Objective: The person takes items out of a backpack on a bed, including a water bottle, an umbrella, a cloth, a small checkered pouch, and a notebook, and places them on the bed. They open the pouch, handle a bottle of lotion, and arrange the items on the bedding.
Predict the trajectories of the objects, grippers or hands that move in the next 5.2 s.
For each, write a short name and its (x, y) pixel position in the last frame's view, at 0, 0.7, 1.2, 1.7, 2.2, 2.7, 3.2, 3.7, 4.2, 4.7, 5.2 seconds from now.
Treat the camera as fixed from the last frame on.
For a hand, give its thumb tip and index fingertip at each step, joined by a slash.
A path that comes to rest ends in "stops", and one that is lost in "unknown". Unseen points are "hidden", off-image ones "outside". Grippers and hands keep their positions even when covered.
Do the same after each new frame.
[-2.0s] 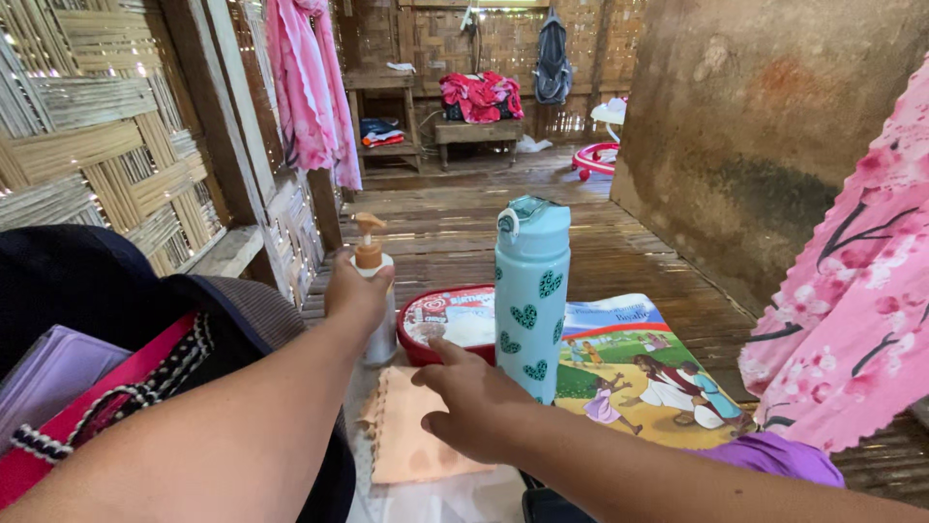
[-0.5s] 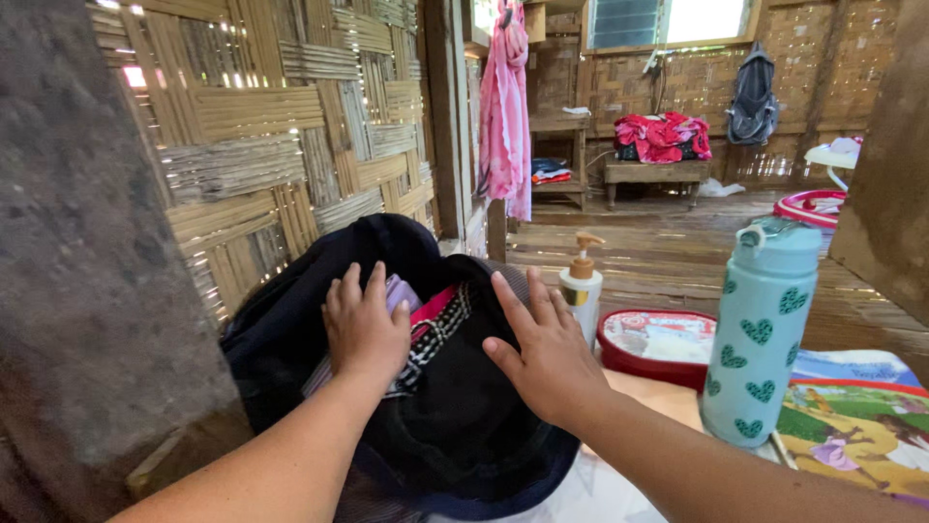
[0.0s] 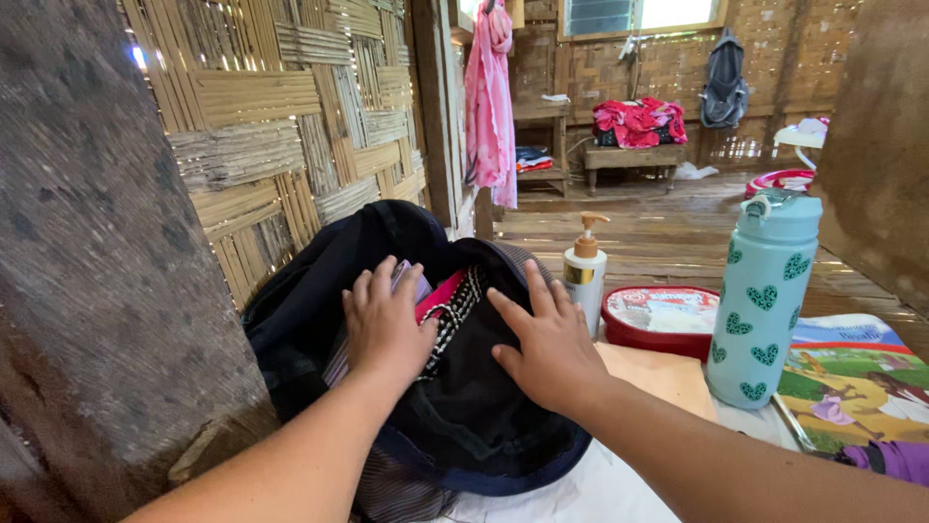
black-and-white checkered pouch: (454, 309) (454, 309) (469, 311) (444, 273) (498, 174) (679, 345) (765, 396) (802, 426) (766, 442) (717, 462) (724, 462)
left hand: (434, 320)/(417, 262) (456, 355)/(426, 321) (439, 339)/(443, 320) (407, 267)/(391, 248) (436, 147)/(438, 121) (559, 328)/(579, 301) (703, 306)/(690, 281) (715, 444)/(689, 389) (645, 346)/(643, 337) (631, 345)/(624, 318) (672, 319)/(664, 276)
right hand: (497, 353)/(490, 284) (504, 378)/(497, 349) (517, 388)/(502, 346) (514, 356)/(517, 327) (586, 180)/(595, 150) (714, 281)/(702, 247) (789, 324)/(778, 303) (852, 342)/(812, 322) (858, 363)/(841, 344) (757, 391)/(743, 370) (653, 358)/(633, 349)

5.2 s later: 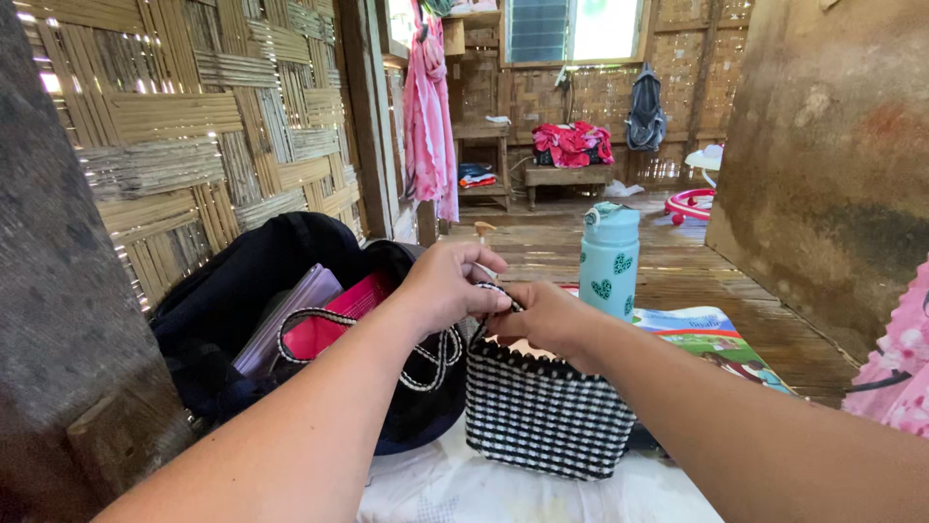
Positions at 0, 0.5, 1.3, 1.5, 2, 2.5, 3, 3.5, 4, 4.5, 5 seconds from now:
left hand: (504, 303)/(505, 272) (491, 330)/(490, 319) (484, 229)/(479, 229) (500, 230)/(496, 233) (495, 237)/(500, 238) (445, 345)/(432, 330) (463, 270)/(443, 265) (475, 239)/(467, 242) (448, 223)/(472, 237) (522, 390)/(518, 356) (514, 382)/(512, 357)
right hand: (492, 332)/(482, 327) (498, 312)/(492, 307) (478, 321)/(469, 297) (462, 321)/(461, 305) (461, 293)/(461, 286) (489, 280)/(488, 268) (454, 325)/(453, 287) (452, 322)/(454, 302) (461, 307)/(452, 291) (505, 273)/(507, 268) (525, 330)/(522, 315)

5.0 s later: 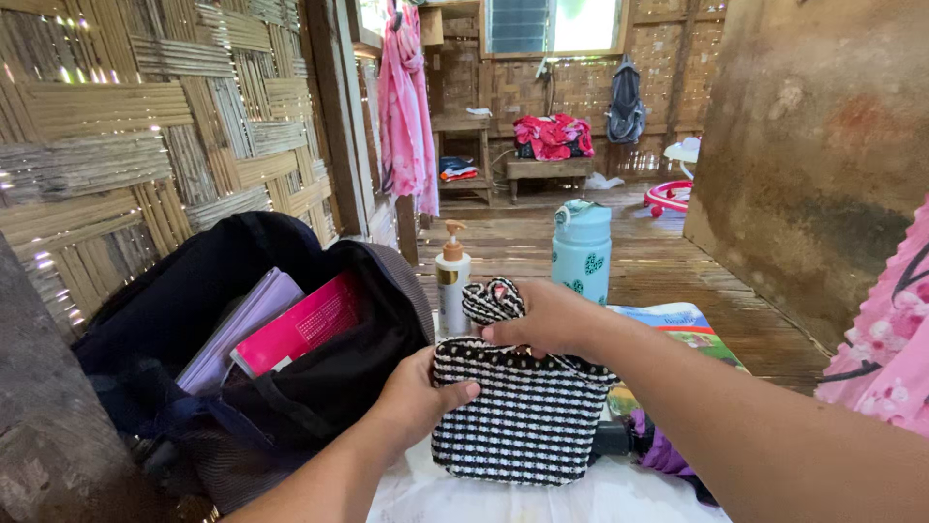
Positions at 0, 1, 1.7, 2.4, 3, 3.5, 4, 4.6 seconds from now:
black-and-white checkered pouch: (518, 413) (509, 430) stops
left hand: (476, 390)/(475, 363) (460, 371)/(468, 355) (470, 358)/(475, 361) (483, 366)/(479, 374) (502, 378)/(478, 384) (510, 380)/(489, 385) (499, 377)/(487, 376) (511, 410)/(492, 380)
right hand: (486, 337)/(484, 320) (475, 373)/(481, 345) (476, 385)/(496, 352) (551, 385)/(519, 350) (526, 353)/(505, 325) (531, 349)/(522, 330) (520, 390)/(526, 377) (543, 428)/(534, 393)

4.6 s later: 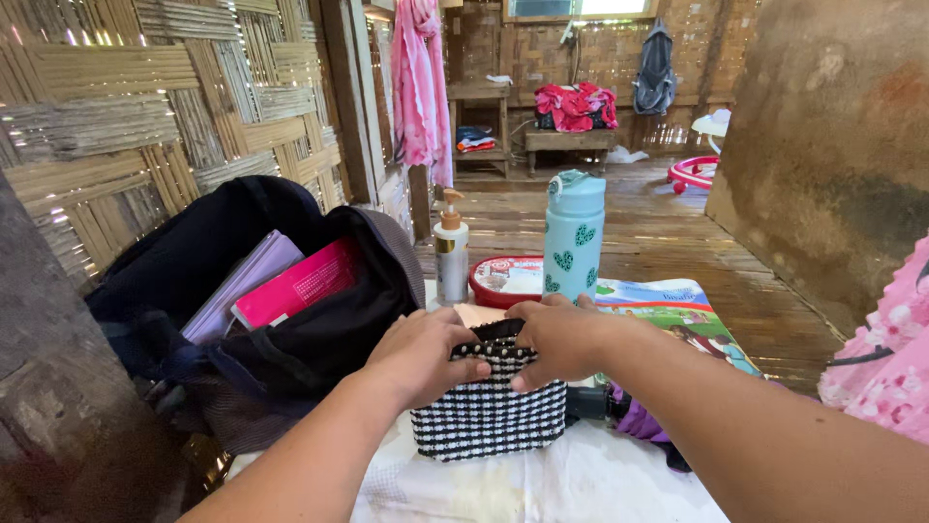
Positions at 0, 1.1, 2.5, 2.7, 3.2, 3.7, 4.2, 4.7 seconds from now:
black-and-white checkered pouch: (488, 398) (480, 402) (498, 460) (502, 466) (500, 463) (497, 451) (511, 456) (505, 458)
purple folded umbrella: (642, 418) (642, 418) (642, 418) (642, 418) (721, 407) (794, 456) (797, 450) (782, 464)
left hand: (490, 375)/(475, 346) (478, 375)/(467, 341) (480, 379)/(469, 386) (495, 393)/(484, 383) (517, 389)/(502, 388) (516, 379)/(505, 380) (564, 447)/(528, 370) (568, 452)/(527, 375)
right hand: (519, 393)/(517, 361) (501, 387)/(511, 347) (536, 401)/(539, 391) (560, 394)/(546, 376) (592, 430)/(567, 388) (615, 426)/(595, 382) (608, 419)/(586, 370) (643, 453)/(612, 395)

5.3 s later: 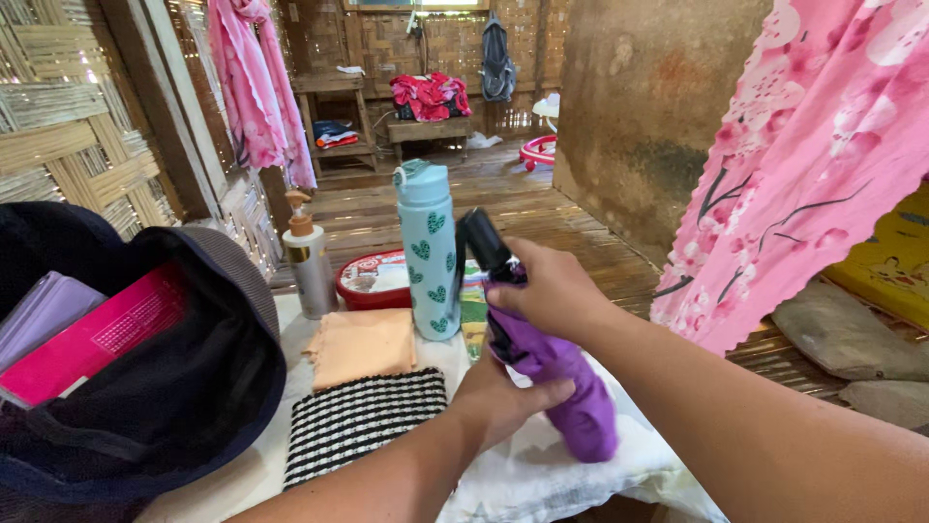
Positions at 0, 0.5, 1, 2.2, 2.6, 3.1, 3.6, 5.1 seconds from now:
black-and-white checkered pouch: (363, 424) (363, 424) (363, 424) (363, 424) (379, 430) (402, 421) (402, 428) (326, 424)
purple folded umbrella: (549, 356) (546, 323) (568, 385) (510, 383) (572, 357) stops
pink-red notebook: (99, 337) (99, 337) (99, 337) (99, 337) (99, 337) (99, 337) (99, 337) (113, 318)
left hand: (570, 389)/(523, 328) (558, 360)/(540, 299) (582, 410)/(569, 362) (498, 331)/(469, 296) (366, 385)/(332, 356) (394, 390)/(350, 358) (396, 407)/(366, 365) (69, 338)/(42, 323)
right hand: (493, 296)/(502, 246) (578, 283)/(552, 247) (612, 417)/(580, 338) (519, 329)/(516, 292) (410, 439)/(394, 355) (423, 426)/(412, 354) (411, 419)/(413, 358) (163, 368)/(158, 356)

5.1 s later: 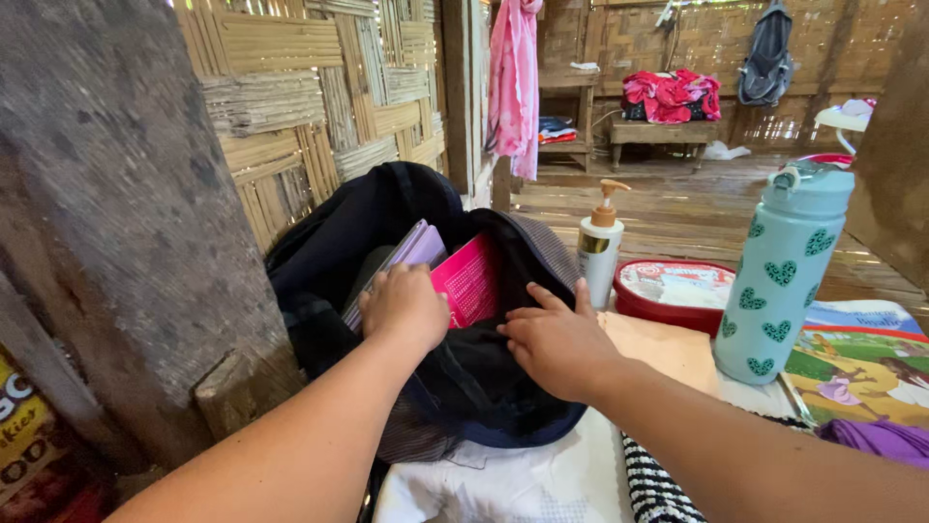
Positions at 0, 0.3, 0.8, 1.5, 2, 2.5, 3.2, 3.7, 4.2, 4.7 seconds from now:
pink-red notebook: (464, 283) (470, 272) (489, 192) (544, 290) (567, 298) (558, 337) (569, 330) (617, 307) (592, 277) (595, 262)
left hand: (445, 295)/(424, 276) (446, 260)/(448, 255) (459, 177)/(462, 170) (547, 306)/(513, 268) (509, 281)/(512, 238) (476, 199)/(477, 212) (498, 222)/(482, 237) (563, 267)/(542, 228) (537, 238)/(488, 226) (538, 231)/(494, 188)
right hand: (514, 346)/(502, 331) (519, 319)/(502, 287) (531, 270)/(515, 236) (591, 284)/(598, 237) (607, 232)/(617, 242) (617, 211)/(597, 227) (632, 255)/(652, 202) (669, 245)/(673, 215) (648, 229)/(637, 214) (638, 234)/(628, 206)

